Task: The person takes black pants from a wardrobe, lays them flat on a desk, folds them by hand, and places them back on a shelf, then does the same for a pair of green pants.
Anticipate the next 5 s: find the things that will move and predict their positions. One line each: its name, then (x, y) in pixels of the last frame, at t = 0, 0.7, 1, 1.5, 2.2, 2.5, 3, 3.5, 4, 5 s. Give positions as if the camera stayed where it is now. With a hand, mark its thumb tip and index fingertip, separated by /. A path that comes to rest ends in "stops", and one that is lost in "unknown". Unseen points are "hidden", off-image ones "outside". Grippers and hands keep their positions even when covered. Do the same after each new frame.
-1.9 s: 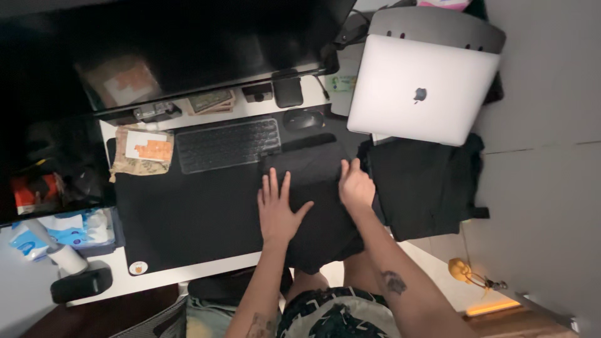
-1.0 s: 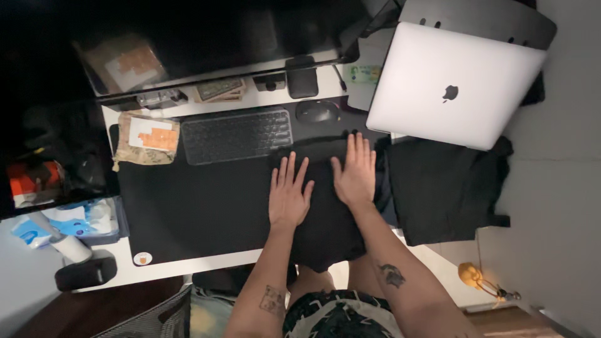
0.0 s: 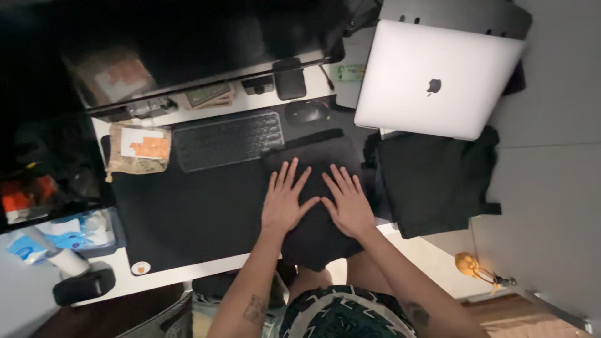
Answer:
black pants: (315, 202) (325, 206) (330, 205) (325, 199) (326, 204) (328, 211) (331, 220) (332, 222) (327, 215) (324, 221)
left hand: (319, 198)/(308, 166) (324, 201)/(313, 169) (323, 200)/(315, 169) (351, 254)/(338, 234) (343, 264)/(351, 250) (342, 264)/(345, 252) (343, 266)/(342, 257) (349, 281)/(349, 276) (362, 283)/(357, 278) (311, 252)/(271, 243)
right hand: (326, 194)/(328, 171) (362, 251)/(366, 237) (379, 256)/(380, 250) (375, 251)/(379, 240) (383, 250)/(379, 241) (382, 257)/(376, 252) (384, 260)/(385, 259) (381, 255)/(382, 253) (360, 245)/(380, 232) (345, 228)/(354, 194)

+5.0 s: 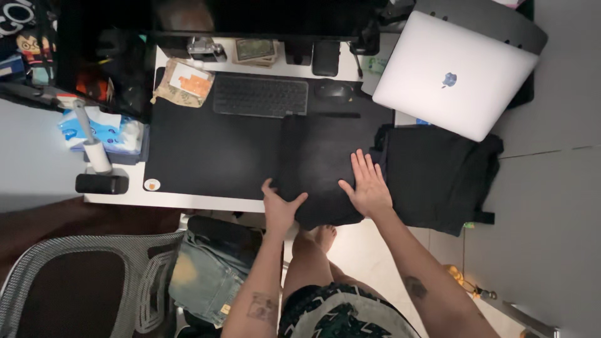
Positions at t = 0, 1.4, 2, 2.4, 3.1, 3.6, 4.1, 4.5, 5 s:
black pants: (324, 171) (299, 165) (297, 157) (301, 158) (294, 152) (292, 155) (297, 158) (309, 163) (376, 135)
left hand: (305, 196)/(272, 180) (257, 175)/(244, 177) (255, 142)/(246, 147) (257, 136)/(258, 150) (263, 118)/(253, 120) (264, 122)/(249, 135) (282, 136)/(271, 132) (331, 201)/(329, 194) (345, 250)/(339, 236)
right hand: (341, 183)/(356, 154) (331, 155)/(349, 151) (326, 130)/(343, 130) (331, 122)/(339, 127) (273, 136)/(277, 113) (293, 149)/(302, 129) (315, 129)/(318, 139) (350, 140)/(340, 150) (406, 156)/(409, 136)

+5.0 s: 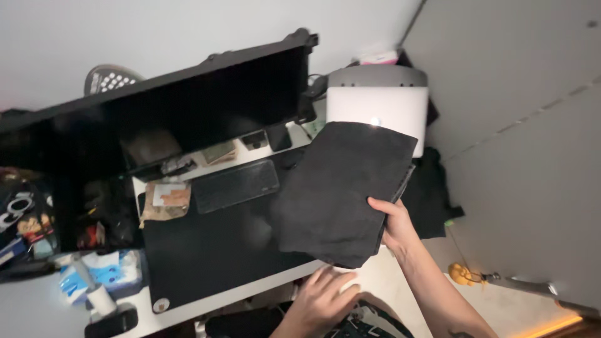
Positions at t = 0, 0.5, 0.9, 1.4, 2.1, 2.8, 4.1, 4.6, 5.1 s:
black pants: (343, 192) (463, 264) outside outside outside outside outside outside outside
left hand: (358, 295)/(349, 285) (394, 307)/(403, 285) outside outside outside outside outside outside outside
right hand: (371, 200)/(366, 183) (511, 291)/(494, 258) outside outside outside outside outside outside outside

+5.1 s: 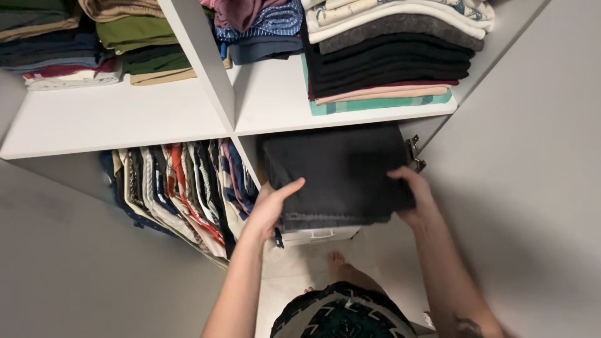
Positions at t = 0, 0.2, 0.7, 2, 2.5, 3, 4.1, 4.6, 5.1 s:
black pants: (338, 177) (337, 156) (327, 157) (328, 149) (330, 148) (325, 154) (329, 152) (322, 151) (322, 151)
left hand: (297, 183)/(295, 177) (292, 141)/(289, 139) (280, 136)/(282, 134) (328, 133)/(305, 112) (325, 128)/(303, 109) (308, 110)/(301, 100) (299, 142)/(292, 134) (295, 206)/(283, 191) outside
right hand: (393, 172)/(383, 167) (387, 131)/(378, 123) (367, 116)/(374, 111) (329, 125)/(346, 101) (340, 117)/(352, 101) (341, 115)/(343, 101) (357, 138)/(364, 125) (330, 207)/(349, 178) outside

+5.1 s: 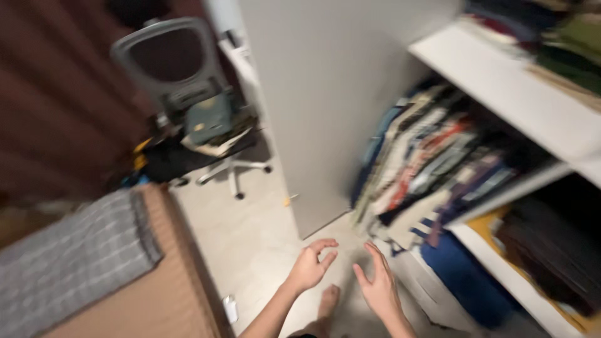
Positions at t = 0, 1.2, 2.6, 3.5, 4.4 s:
faded green pants: (208, 119) (208, 119) (207, 103) (193, 76) (285, 64)
left hand: (335, 252)/(336, 244) (163, 100)/(158, 100) (195, 101)/(194, 90) (165, 22)/(175, 28) (257, 8)/(262, 14)
right hand: (357, 266)/(368, 243) (179, 104)/(187, 96) (194, 89)/(200, 94) (179, 52)/(192, 57) (302, 44)/(300, 49)

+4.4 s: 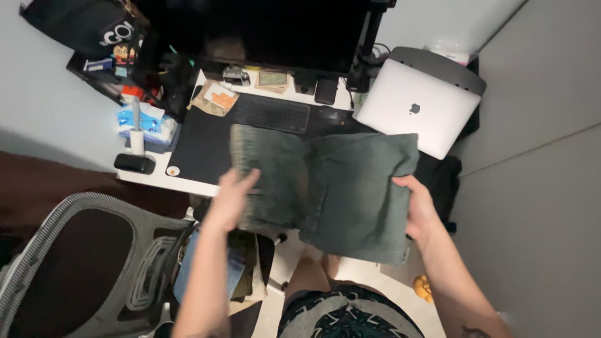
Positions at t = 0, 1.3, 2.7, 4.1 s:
faded green pants: (321, 190) (259, 139) (295, 140) (283, 136)
left hand: (255, 172)/(257, 167) (195, 146)/(186, 149) (187, 134)/(176, 129) (180, 125)/(176, 127)
right hand: (397, 180)/(375, 178) (254, 150)/(273, 139) (435, 168)/(438, 178) (264, 104)/(271, 107)

